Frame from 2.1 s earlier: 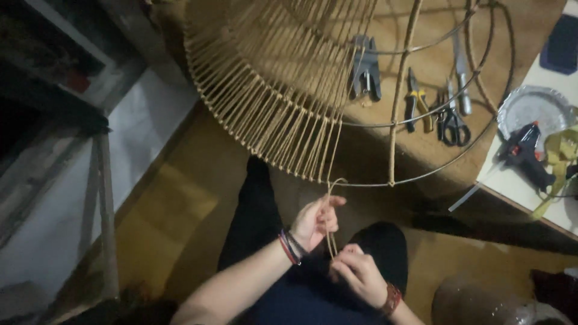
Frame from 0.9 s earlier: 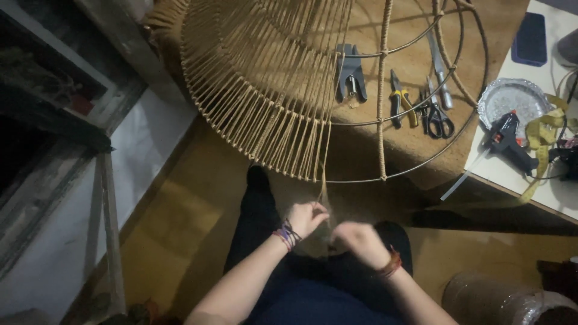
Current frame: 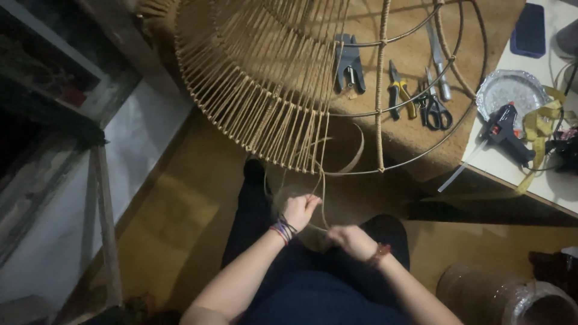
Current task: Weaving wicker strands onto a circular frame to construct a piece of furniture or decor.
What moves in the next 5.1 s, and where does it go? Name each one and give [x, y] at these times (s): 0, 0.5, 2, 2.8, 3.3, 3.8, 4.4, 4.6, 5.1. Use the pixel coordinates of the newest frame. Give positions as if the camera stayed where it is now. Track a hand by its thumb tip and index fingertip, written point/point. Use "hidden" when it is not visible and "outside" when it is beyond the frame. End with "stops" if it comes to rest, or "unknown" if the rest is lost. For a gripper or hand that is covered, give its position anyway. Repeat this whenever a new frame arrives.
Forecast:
long tan wicker strand: [323, 224] [328, 206] [332, 203] [323, 209] [319, 212] [316, 223] [327, 132] [327, 135] [334, 201]
left hand: [318, 200]/[314, 208] [314, 198]/[321, 197] [314, 194]/[321, 202] [318, 196]/[330, 200] [325, 210]/[318, 219] [304, 183]/[308, 181] [330, 125]/[328, 117] [326, 154]/[322, 140] [313, 165]/[343, 165]
right hand: [336, 234]/[336, 240] [348, 195]/[331, 187] [367, 195]/[378, 178] [337, 212]/[339, 213] [320, 194]/[319, 188] [351, 177]/[350, 173] [323, 97]/[331, 105] [331, 96]/[333, 101] [342, 209]/[338, 217]

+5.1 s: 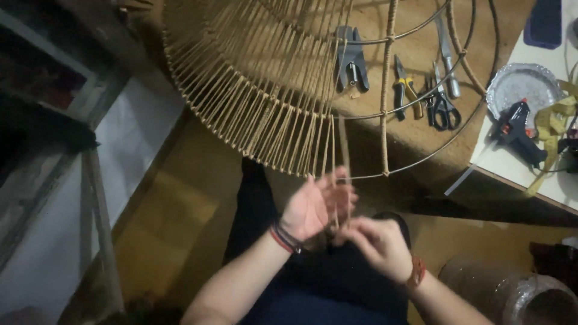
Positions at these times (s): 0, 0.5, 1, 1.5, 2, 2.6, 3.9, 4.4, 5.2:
long tan wicker strand: [340, 217] [337, 229] [326, 273] [325, 266] [317, 256] [336, 232] [331, 197] [336, 198] [344, 122]
left hand: [316, 177]/[348, 176] [326, 193]/[339, 211] [323, 198]/[332, 214] [327, 204]/[333, 224] [328, 205]/[326, 226] [338, 219]/[323, 221] [341, 209]/[325, 214] [320, 196]/[318, 163] [363, 137]/[345, 116]
right hand: [348, 228]/[344, 235] [354, 245]/[358, 255] [346, 244]/[351, 247] [352, 243]/[356, 248] [356, 241]/[355, 242] [363, 200]/[343, 193] [334, 167]/[334, 171] [363, 178]/[349, 162] [349, 109]/[350, 113]

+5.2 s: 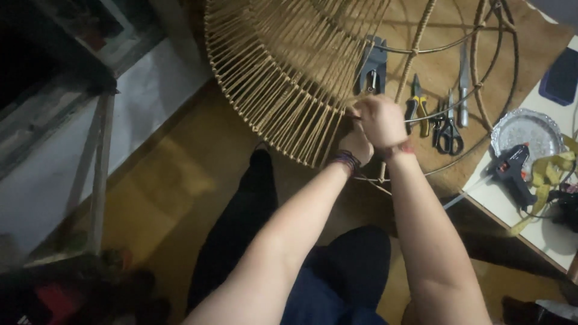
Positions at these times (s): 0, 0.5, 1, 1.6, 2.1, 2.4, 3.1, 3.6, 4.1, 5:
long tan wicker strand: [352, 122] [360, 126] [390, 26] [389, 14] [348, 171] [337, 172] [325, 207] [325, 217] [328, 195] [321, 182]
left hand: [367, 142]/[355, 119] [353, 153]/[345, 156] [383, 27]/[372, 36] [383, 17]/[374, 39] [331, 179]/[326, 185] [323, 166]/[319, 166] [329, 159]/[334, 171] [327, 162]/[334, 170] [326, 166]/[330, 166] [336, 174]/[339, 161]
right hand: [360, 108]/[360, 113] [365, 69]/[359, 76] [402, 18]/[398, 16] [349, 111]/[347, 110] [384, 103]/[365, 95] [343, 196]/[343, 209] [340, 227]/[343, 226] [334, 231]/[339, 226] [352, 200]/[346, 196] [373, 152]/[356, 142]

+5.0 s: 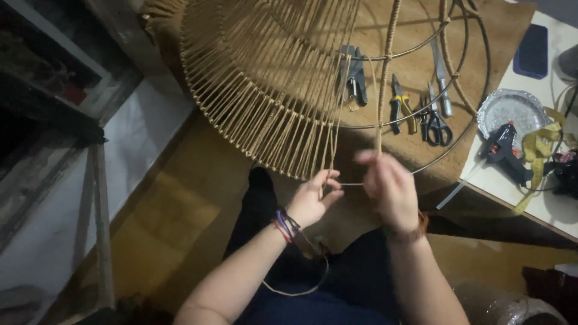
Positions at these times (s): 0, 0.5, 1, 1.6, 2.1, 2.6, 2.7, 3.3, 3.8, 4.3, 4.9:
long tan wicker strand: [325, 203] [341, 197] [346, 200] [288, 185] [321, 167] [359, 150] [345, 172] [347, 217] [334, 199] [334, 242] [347, 223]
left hand: [339, 191]/[339, 177] [340, 192]/[335, 169] [325, 182]/[324, 156] [328, 178]/[325, 147] [354, 155]/[348, 153] [363, 182]/[365, 159] [338, 197]/[342, 180] [330, 170]/[343, 175] [333, 188]/[337, 209] [329, 190]/[344, 211] [331, 193]/[345, 199]
right hand: [372, 167]/[353, 159] [388, 171]/[373, 159] [398, 165]/[378, 150] [362, 197]/[356, 187] [349, 128]/[335, 116] [361, 120]/[356, 111] [347, 178]/[342, 183] [427, 217]/[409, 213] [346, 205]/[339, 198] [347, 262]/[357, 263] [359, 231]/[358, 237]

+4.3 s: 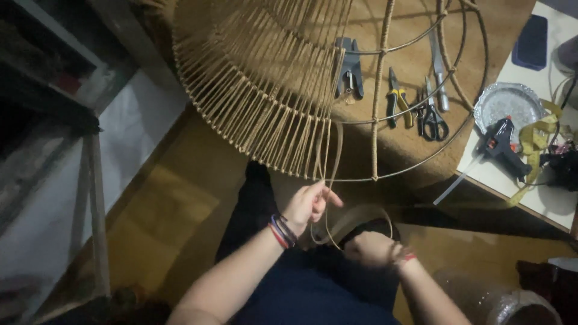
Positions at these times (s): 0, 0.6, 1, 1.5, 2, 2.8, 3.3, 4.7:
long tan wicker strand: [330, 233] [342, 214] [341, 233] [343, 224] [331, 213] [342, 196] [352, 195] [333, 166]
left hand: [325, 182]/[339, 202] [326, 185]/[341, 190] [314, 179]/[325, 187] [315, 177]/[325, 186] [329, 187]/[329, 205] [327, 193]/[317, 194] [328, 196]/[316, 197] [340, 191]/[339, 190]
right hand: [343, 252]/[353, 253] [355, 222]/[353, 228] [356, 236]/[369, 234] [407, 168]/[421, 144] [338, 210]/[332, 214] [401, 165]/[383, 155] [399, 145]/[375, 139] [329, 124]/[326, 116]

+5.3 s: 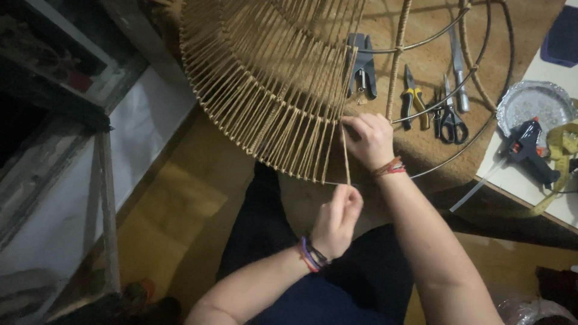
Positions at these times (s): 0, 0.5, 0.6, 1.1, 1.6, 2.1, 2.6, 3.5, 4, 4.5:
long tan wicker strand: [348, 176] [330, 223] [334, 229] [335, 231] [332, 169] [335, 241] [336, 245] [340, 226] [342, 223] [346, 246]
left hand: [357, 198]/[357, 203] [327, 186]/[336, 190] [327, 185]/[336, 189] [327, 182]/[338, 188] [332, 141]/[334, 145] [319, 194]/[338, 201] [329, 202]/[342, 220] [333, 214]/[323, 219] [333, 214]/[335, 216] [340, 214]/[336, 235]
right hand: [341, 128]/[341, 122] [343, 126]/[348, 124] [344, 126]/[351, 126] [370, 130]/[364, 119] [335, 164]/[331, 170] [338, 267]/[332, 264] [358, 254]/[366, 260] [365, 244]/[359, 251] [360, 236]/[356, 234] [362, 250]/[369, 250]

